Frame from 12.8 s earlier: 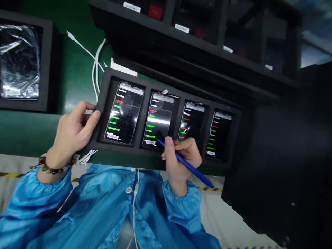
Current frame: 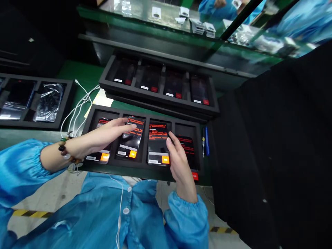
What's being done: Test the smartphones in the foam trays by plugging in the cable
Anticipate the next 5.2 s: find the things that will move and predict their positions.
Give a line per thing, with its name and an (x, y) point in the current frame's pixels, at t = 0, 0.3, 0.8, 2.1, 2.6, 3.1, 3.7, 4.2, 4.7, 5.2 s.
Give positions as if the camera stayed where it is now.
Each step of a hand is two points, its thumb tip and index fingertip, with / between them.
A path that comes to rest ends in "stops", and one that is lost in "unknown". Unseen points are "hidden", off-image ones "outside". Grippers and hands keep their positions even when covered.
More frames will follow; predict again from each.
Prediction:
smartphone with red test text: (131, 138) (134, 139) (134, 139) (130, 155) stops
smartphone with red test text: (159, 144) (162, 155) stops
white charging cable: (74, 112) (74, 112) (74, 112) (67, 120) (34, 181) (67, 171) (67, 170) (70, 167) (86, 170) (86, 170)
left hand: (141, 129)/(138, 123) (142, 121)/(136, 125) (149, 128)/(145, 129) (76, 85)/(83, 94) (3, 214)/(12, 234) (90, 169)/(96, 176) (84, 166)/(96, 170) (93, 165)/(99, 169) (97, 166)/(99, 152) (86, 135)/(86, 126)
right hand: (167, 137)/(168, 132) (169, 160)/(176, 144) (179, 164)/(180, 150) (147, 160)/(150, 144) (99, 130)/(101, 123) (98, 123)/(101, 119) (96, 121)/(101, 119) (96, 121)/(100, 115) (174, 163)/(171, 151) (208, 172)/(207, 161)

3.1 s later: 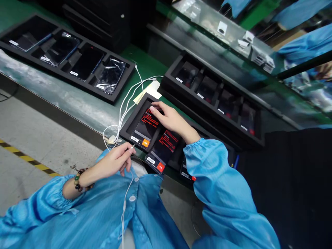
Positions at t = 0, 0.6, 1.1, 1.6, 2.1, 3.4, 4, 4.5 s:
smartphone with red test text: (145, 128) (146, 127) (145, 127) (147, 126) (149, 125) (157, 121) (159, 121) (160, 120)
white charging cable: (115, 140) (117, 139) (117, 138) (127, 146) stops
left hand: (139, 148)/(134, 156) (139, 143)/(136, 150) (142, 145)/(138, 151) (142, 147)/(146, 135) (141, 115)/(138, 108) (146, 124)/(148, 106) (146, 124)/(149, 106) (147, 128)/(149, 107)
right hand: (150, 109)/(150, 106) (150, 107)/(150, 106) (153, 107)/(153, 103) (225, 176)/(223, 163) (244, 196)/(239, 186) (253, 209)/(237, 187) (255, 210)/(241, 187) (250, 210)/(239, 188)

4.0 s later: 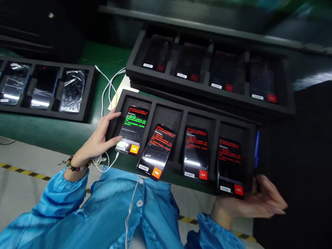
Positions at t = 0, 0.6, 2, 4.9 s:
smartphone with red test text: (133, 130) (131, 130) (97, 153) (97, 153)
smartphone in wrinkled film: (73, 91) (73, 91) (73, 91) (88, 111)
white charging cable: hidden hidden (23, 167) (78, 149)
white charging cable: hidden hidden (15, 180) (90, 209)
left hand: (122, 136)/(120, 114) (124, 141)/(121, 115) outside (72, 147)/(86, 144)
right hand: (288, 214)/(263, 181) (282, 210)/(262, 182) (123, 162)/(126, 148) (41, 125)/(73, 126)

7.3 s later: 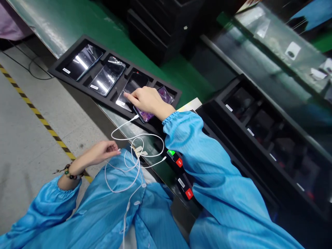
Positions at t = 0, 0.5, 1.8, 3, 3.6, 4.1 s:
smartphone in wrinkled film: (155, 105) (157, 109) (153, 114) (153, 114) (153, 114) hidden
black smartphone with white label: (132, 91) (132, 91) (127, 104) (128, 108) (125, 105) (125, 105)
white charging cable: (112, 190) (86, 169) (94, 159) (96, 162) stops
left hand: (124, 151)/(116, 155) (41, 106)/(47, 117) (122, 117)/(121, 122) (108, 139)/(99, 146) unknown
right hand: (125, 94)/(135, 104) (129, 119)/(141, 121) (98, 89)/(119, 102) (108, 97)/(118, 102) (129, 93)/(139, 98) (90, 80)/(96, 83)

